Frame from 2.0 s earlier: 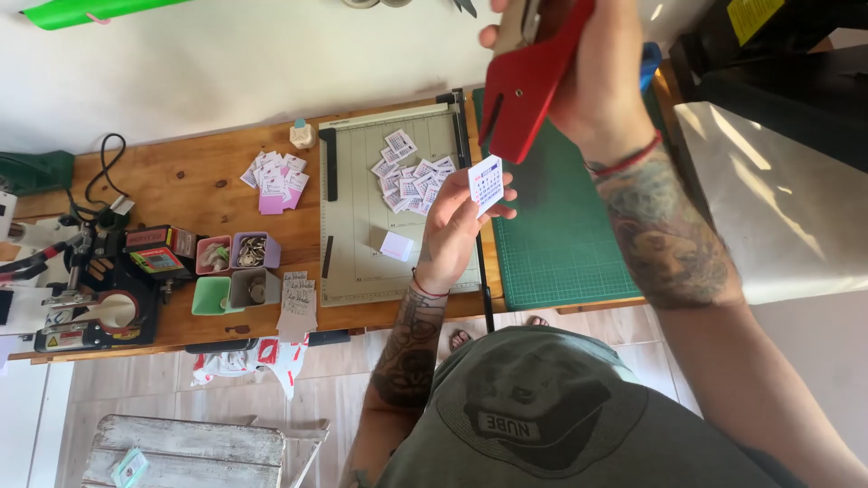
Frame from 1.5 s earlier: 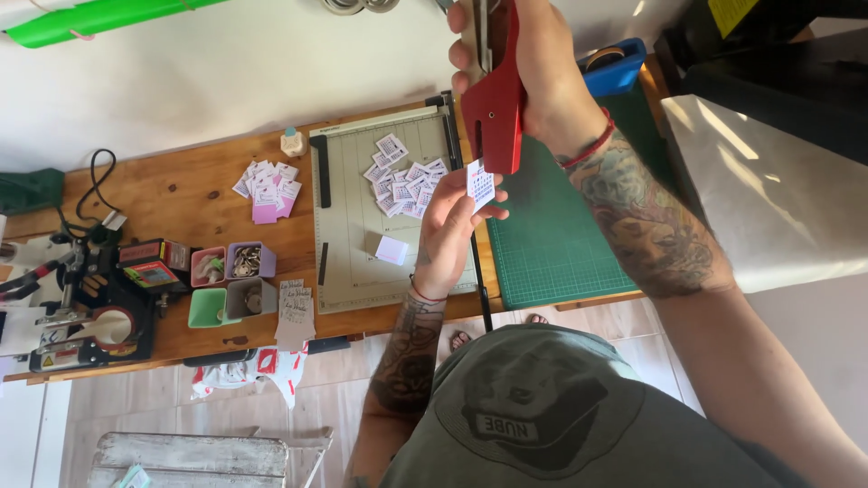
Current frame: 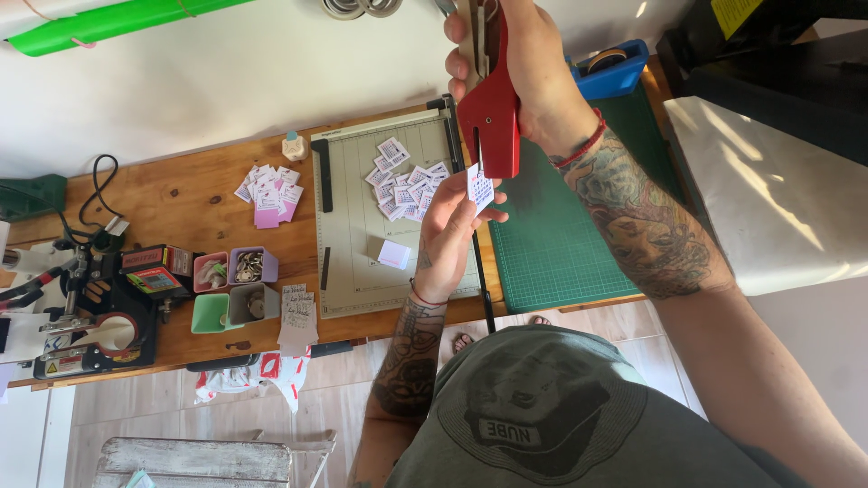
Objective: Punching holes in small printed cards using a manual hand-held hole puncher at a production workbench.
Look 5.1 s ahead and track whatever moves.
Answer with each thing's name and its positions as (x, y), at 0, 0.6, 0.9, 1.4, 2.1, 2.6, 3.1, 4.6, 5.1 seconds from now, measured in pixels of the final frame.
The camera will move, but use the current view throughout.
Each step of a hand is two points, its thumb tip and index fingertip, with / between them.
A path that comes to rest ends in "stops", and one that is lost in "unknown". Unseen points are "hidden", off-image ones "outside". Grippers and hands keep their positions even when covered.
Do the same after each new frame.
red hand-held hole puncher: (490, 108) (475, 124) (486, 120) (642, 125) (607, 188) (548, 215) (507, 245) (624, 114) (539, 109)
small printed calendar card: (480, 187) (457, 188) (450, 185) (358, 134) hidden hidden hidden hidden hidden
small printed calendar card: hidden hidden hidden (420, 265) (441, 263) (441, 263) (446, 235) (516, 184) (512, 187)
left hand: (470, 204)/(484, 174) (458, 204)/(462, 180) (444, 201)/(448, 179) (342, 145)/(355, 129) (451, 266)/(436, 251) (447, 273)/(438, 261) (447, 229)/(440, 227) (498, 197)/(518, 176) (498, 194)/(518, 173)
right hand: outside/(460, 39) (491, 1)/(497, 54) (507, 24)/(463, 74) (741, 83)/(652, 90) (658, 128)/(611, 111) (543, 176)/(521, 165) (488, 258)/(473, 232) outside/(646, 17) outside/(518, 15)

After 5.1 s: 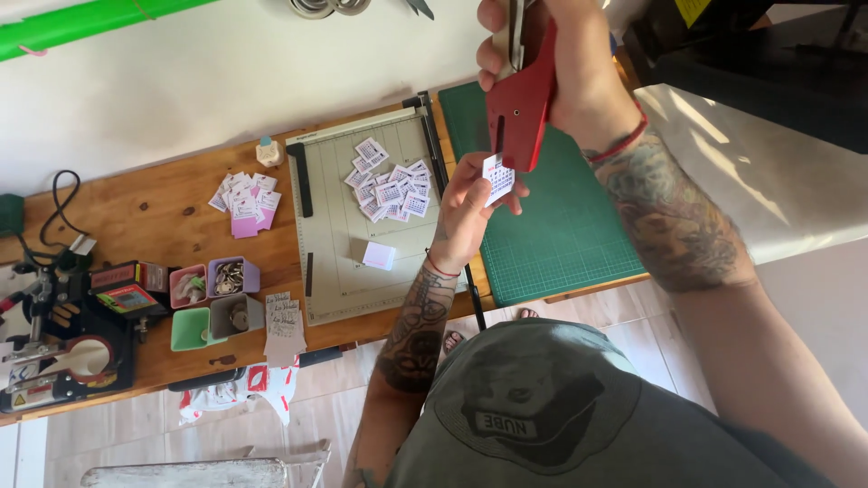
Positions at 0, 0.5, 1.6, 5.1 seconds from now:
red hand-held hole puncher: (522, 95) (514, 92) (481, 109) (592, 227)
small printed calendar card: (498, 178) (495, 174) (457, 164) hidden
left hand: (485, 183)/(503, 163) (484, 177)/(500, 162) (459, 175)/(459, 161) unknown
right hand: outside/(496, 2) outside/(494, 7) outside/(507, 41) unknown

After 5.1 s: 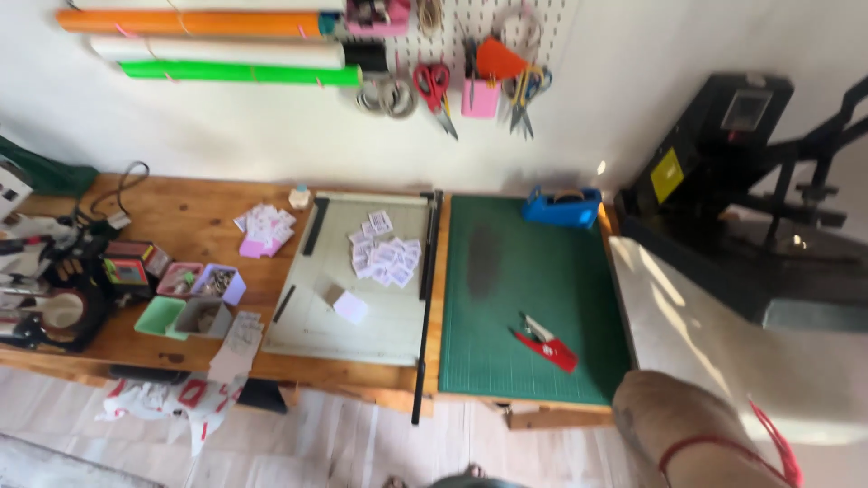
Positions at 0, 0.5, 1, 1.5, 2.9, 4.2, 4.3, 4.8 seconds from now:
small stack of printed cards: (350, 306) (350, 306) (350, 306) (361, 311) (429, 200) (409, 206) (415, 208) (407, 209)

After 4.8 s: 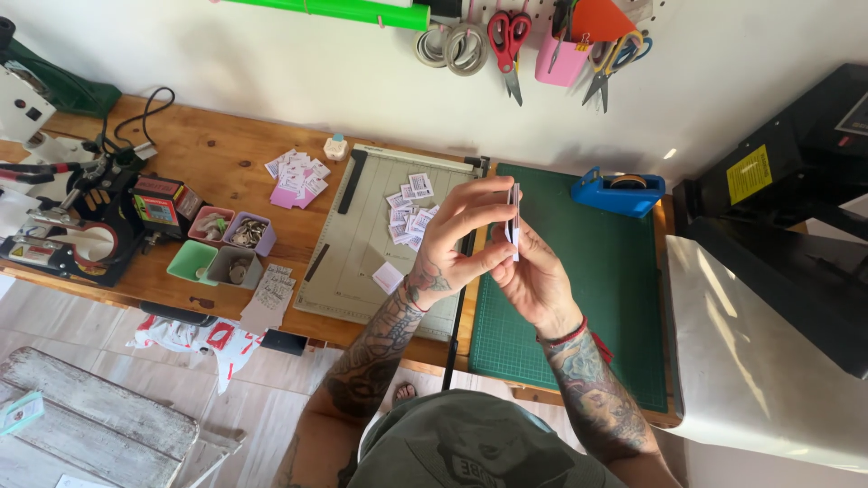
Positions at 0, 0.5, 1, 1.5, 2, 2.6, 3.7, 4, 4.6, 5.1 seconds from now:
red hand-held hole puncher: (601, 348) (601, 348) (601, 348) (584, 334) (571, 326) (569, 318) (455, 291) (462, 298) (500, 192) (480, 199)
small stack of printed cards: (514, 221) (470, 209) (390, 271) (392, 278) (391, 274) (379, 275) stops
small printed calendar card: hidden hidden hidden hidden hidden (387, 273) (441, 213) (444, 210) (474, 238) (474, 241)
left hand: (512, 247)/(514, 208) (469, 214)/(459, 202) (392, 267)/(384, 267) (387, 275)/(386, 267) (384, 274)/(379, 272) (387, 279)/(382, 277) (427, 229)/(445, 208) (429, 225)/(448, 206) (458, 237)/(481, 228) (460, 235)/(482, 226)
right hand: (520, 230)/(507, 230) (485, 215)/(483, 206) (507, 262)/(501, 259) (553, 323)/(575, 301) (557, 341)/(569, 313) (574, 299)/(568, 293) (475, 277)/(463, 255) (487, 267)/(464, 244) (611, 130)/(557, 83) (570, 78)/(507, 98)

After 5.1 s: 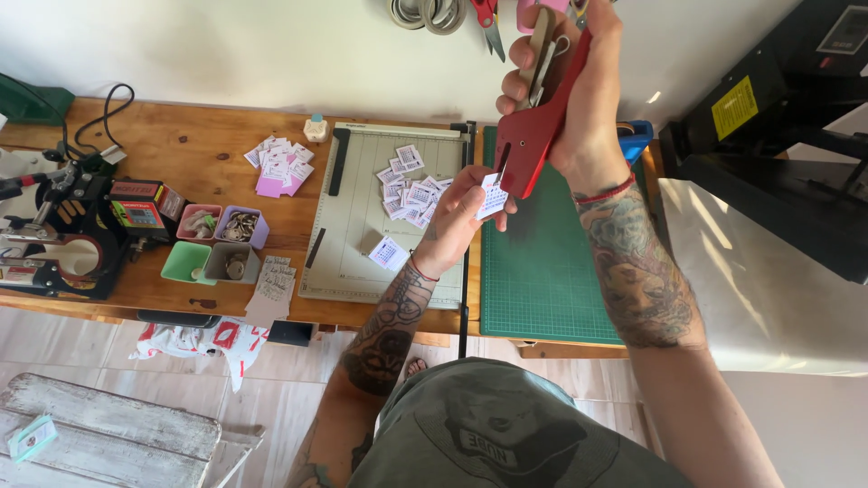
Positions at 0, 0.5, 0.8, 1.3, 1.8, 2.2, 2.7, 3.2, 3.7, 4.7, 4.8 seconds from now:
red hand-held hole puncher: (529, 130) (524, 132) (522, 130) (520, 123) (500, 133) (572, 125) (623, 196) (544, 235) (514, 254) (497, 260) (500, 259)
small printed calendar card: (492, 197) (490, 197) (489, 197) (481, 185) (459, 176) (422, 151) hidden hidden hidden hidden hidden
small printed calendar card: hidden hidden hidden hidden hidden hidden hidden (393, 253) (389, 253) (460, 166) (450, 165)
left hand: (479, 192)/(497, 181) (479, 191)/(496, 187) (478, 192)/(496, 185) (475, 182)/(487, 180) (468, 180)/(463, 168) (422, 157)/(420, 143) (394, 239)/(375, 225) (392, 265)/(378, 252) (391, 257)/(368, 246) (454, 193)/(456, 155) (447, 190)/(449, 152)
right hand: outside/(525, 34) outside/(519, 36) (570, 6)/(518, 37) (589, 10)/(518, 36) (563, 20)/(537, 65) (684, 38)/(615, 34) (717, 146)/(664, 125) (570, 182)/(544, 174) (507, 207)/(491, 203) (503, 203)/(454, 192) (500, 208)/(455, 197)

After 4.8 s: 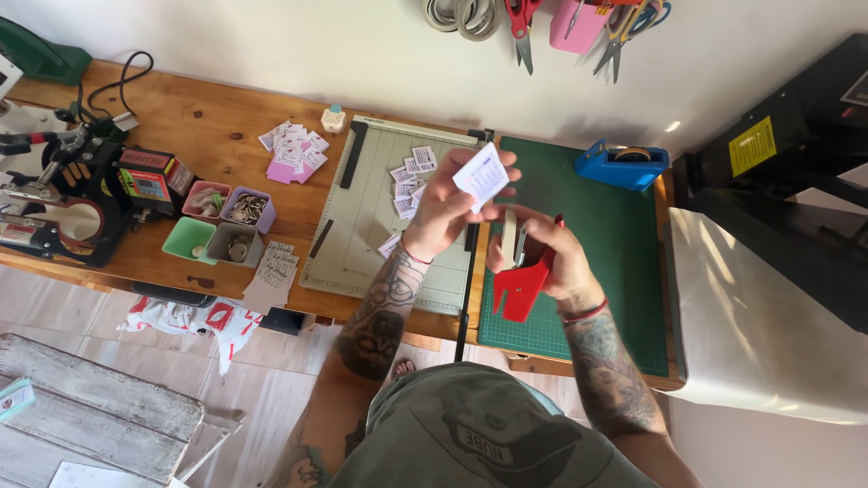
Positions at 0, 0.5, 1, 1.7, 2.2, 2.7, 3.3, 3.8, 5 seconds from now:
red hand-held hole puncher: (521, 277) (637, 181) (563, 147) (557, 151) (559, 147) (561, 149) (551, 148) (547, 148) (602, 258)
small printed calendar card: (480, 176) (495, 197) (507, 212) (511, 211) (511, 207) (512, 207) (502, 184) (482, 182) hidden
left hand: (475, 202)/(480, 163) (482, 210)/(502, 188) (497, 214)/(518, 201) (502, 207)/(520, 199) (503, 205)/(522, 195) (506, 206)/(522, 197) (497, 194)/(504, 181) (491, 191)/(485, 185) (401, 260)/(391, 247)
right hand: (527, 225)/(480, 208) (728, 100)/(657, 81) (634, 19)/(558, 40) (607, 26)/(554, 58) (608, 24)/(558, 56) (597, 32)/(561, 60) (635, 34)/(599, 82) (634, 52)/(561, 57) (649, 207)/(616, 196)

